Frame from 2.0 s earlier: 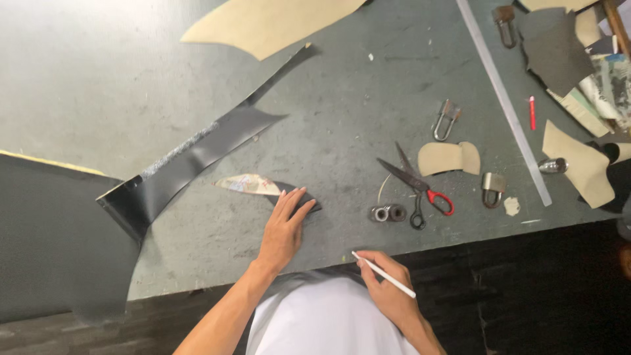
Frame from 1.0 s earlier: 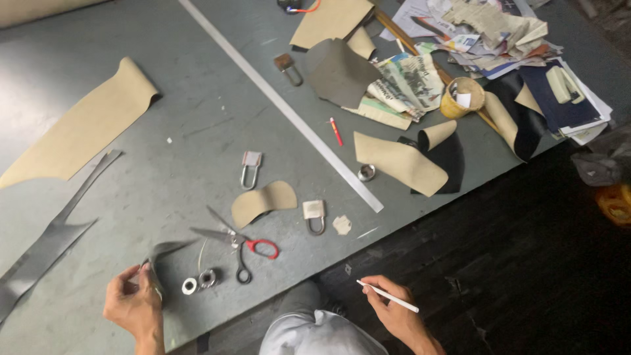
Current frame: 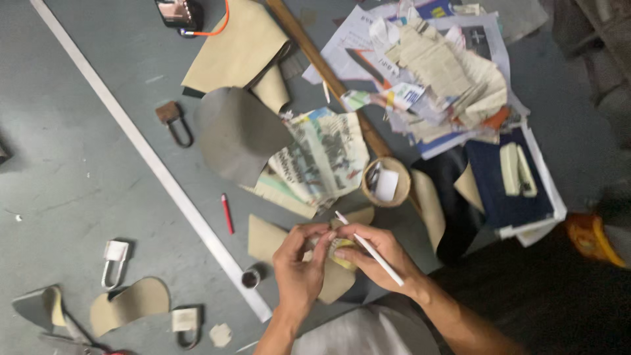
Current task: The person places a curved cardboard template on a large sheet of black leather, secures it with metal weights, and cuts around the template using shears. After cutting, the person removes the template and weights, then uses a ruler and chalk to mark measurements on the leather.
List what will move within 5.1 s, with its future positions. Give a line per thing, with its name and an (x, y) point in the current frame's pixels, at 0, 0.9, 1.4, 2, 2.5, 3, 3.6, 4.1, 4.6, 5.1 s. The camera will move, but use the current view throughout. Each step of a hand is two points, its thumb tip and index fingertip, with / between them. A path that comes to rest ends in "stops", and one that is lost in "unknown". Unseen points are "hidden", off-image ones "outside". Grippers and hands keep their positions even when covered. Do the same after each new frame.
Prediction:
white marking pen: (371, 249) (454, 77) (287, 297) outside outside outside outside outside outside outside
curved printed paper pattern: (335, 248) (444, 85) hidden hidden hidden hidden hidden hidden hidden hidden
left hand: (331, 237)/(327, 227) (290, 306)/(277, 293) outside outside outside outside outside outside outside outside
right hand: (338, 256)/(334, 238) (433, 84)/(442, 72) (273, 296)/(260, 295) outside outside outside outside outside outside outside

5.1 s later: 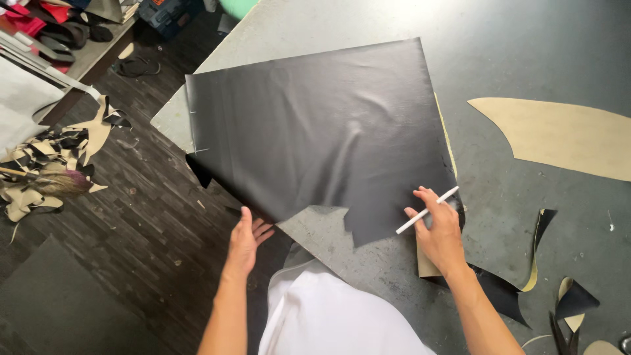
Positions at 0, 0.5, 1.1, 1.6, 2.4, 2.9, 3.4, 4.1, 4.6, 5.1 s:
white marking pen: (427, 210) (459, 273) (412, 280) (470, 265) (448, 227) (485, 225) (452, 280) (456, 307) (454, 308) outside
large black leather sheet: (320, 143) (322, 141) (328, 138) (323, 135) (311, 135) (336, 136) (262, 85) (267, 101) (259, 112) (258, 111)
left hand: (242, 205)/(258, 203) (220, 184)/(214, 177) (397, 255)/(399, 241) (241, 149)/(237, 137) (243, 85)/(220, 58) (308, 56)/(302, 50) (255, 62)/(245, 36) (243, 114)/(243, 90) (334, 161)/(339, 136) (398, 204)/(402, 169)
right hand: (411, 212)/(419, 194) (439, 265)/(456, 249) (398, 275)/(410, 253) (459, 251)/(465, 240) (440, 213)/(445, 204) (470, 218)/(480, 208) (440, 263)/(459, 256) (445, 295)/(461, 285) (446, 300)/(458, 291) outside/(569, 339)

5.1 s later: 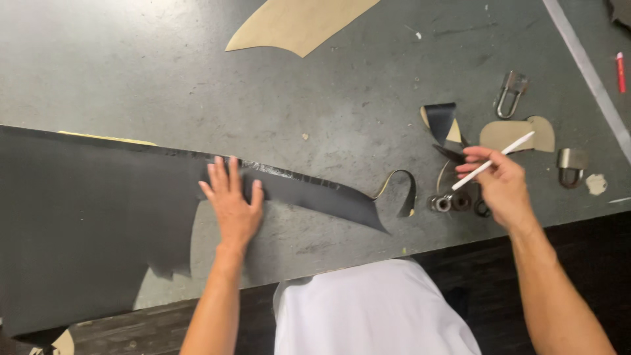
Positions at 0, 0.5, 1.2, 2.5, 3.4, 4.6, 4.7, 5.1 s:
white marking pen: (493, 161) (501, 98) (465, 118) stops
leaf-shaped beige and black template: (441, 120) (441, 120) (424, 97) (240, 184) (236, 190) (242, 188) (236, 190) (234, 190)
left hand: (260, 183)/(233, 157) (321, 192)/(294, 167) (330, 196)/(296, 165) (210, 189)/(203, 173) (220, 211)/(222, 196) (245, 231)/(239, 215) stops
right hand: (471, 168)/(462, 150) (487, 114)/(487, 102) (423, 110)/(422, 105) (279, 187)/(290, 188) (221, 226)/(221, 219) (249, 234)/(251, 229) stops

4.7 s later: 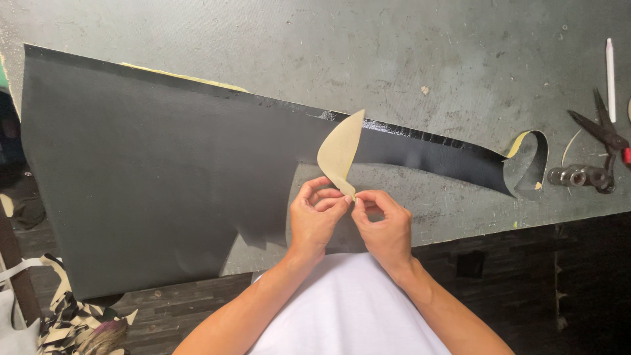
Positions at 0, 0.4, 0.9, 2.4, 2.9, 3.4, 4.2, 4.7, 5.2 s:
leaf-shaped beige and black template: (339, 151) (339, 150) (341, 152) (371, 183) (354, 197) (335, 188) (337, 138) (318, 130) (327, 147)
thin yellowish tape strip: hidden hidden hidden (396, 187) (600, 194) hidden hidden hidden hidden
left hand: (347, 198)/(331, 179) (350, 197)/(334, 178) (351, 201)/(336, 182) (336, 221)/(335, 196) (310, 219)/(316, 200) (304, 196)/(297, 165) (309, 148)/(308, 125) (300, 136)/(302, 134) (295, 142)/(278, 125)
right hand: (357, 202)/(359, 196) (358, 204)/(360, 194) (355, 205)/(361, 204) (418, 181)/(424, 177) (606, 234)/(610, 227) (503, 284)/(514, 285) (505, 213)/(513, 216) (352, 156)/(368, 125) (357, 158)/(356, 134)

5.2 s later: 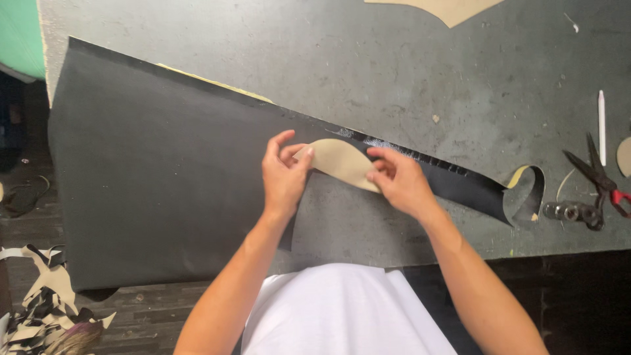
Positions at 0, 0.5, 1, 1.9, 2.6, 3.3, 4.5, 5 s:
dark metal socket weight: (586, 213) (586, 213) (586, 213) (586, 213) (586, 213) (586, 213) (588, 211) (497, 163)
shiny silver socket weight: (569, 211) (569, 211) (569, 211) (569, 211) (569, 211) (569, 211) (563, 210) (476, 183)
left hand: (310, 153)/(296, 137) (307, 156)/(302, 140) (308, 156)/(302, 142) (268, 170)/(268, 158) (306, 186)/(308, 166) (307, 187)/(311, 166) (312, 191)/(315, 167) (347, 199)/(349, 174)
right hand: (367, 175)/(368, 152) (373, 161)/(388, 155) (376, 167)/(392, 161) (400, 170)/(407, 171) (391, 172)/(401, 173) (394, 172)/(403, 173) (571, 199)/(594, 193) (481, 172)/(493, 150)

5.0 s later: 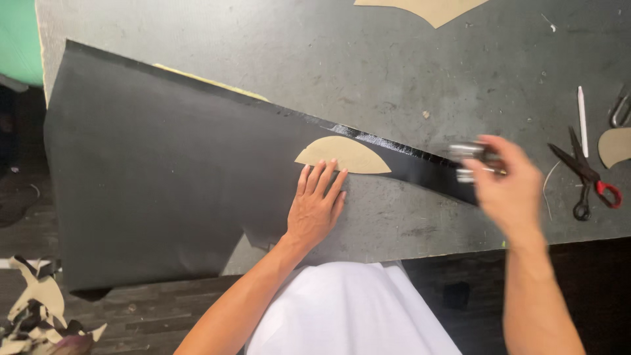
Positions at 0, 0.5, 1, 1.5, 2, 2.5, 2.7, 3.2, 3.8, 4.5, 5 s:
dark metal socket weight: (485, 154) (344, 153) (346, 151) (344, 150) (342, 149) (343, 150) (341, 151) (333, 149) stops
shiny silver socket weight: (466, 175) (413, 168) (362, 162) stops
shears with red and black handles: (586, 173) (586, 173) (586, 173) (586, 173) (586, 173) (586, 173) (586, 173) (580, 178) (577, 190) (427, 216) (420, 217)
left hand: (343, 195)/(344, 169) (342, 194)/(335, 174) (336, 178)/(327, 152) (346, 163)/(338, 138) (346, 161)/(335, 142) (347, 161)/(336, 137) (345, 162)/(337, 140) (362, 168)/(349, 144) (371, 166)/(362, 142) (373, 167)/(353, 147) (373, 167)/(353, 145)
right hand: (471, 164)/(481, 143) (351, 164)/(335, 143) (545, 159)/(555, 146) (383, 187)/(386, 151) (371, 167)/(366, 149) (371, 169)/(366, 146) (413, 163)/(413, 136) (571, 203)/(596, 185) (581, 219)/(587, 188) (444, 256)/(435, 241) (429, 257)/(426, 244)

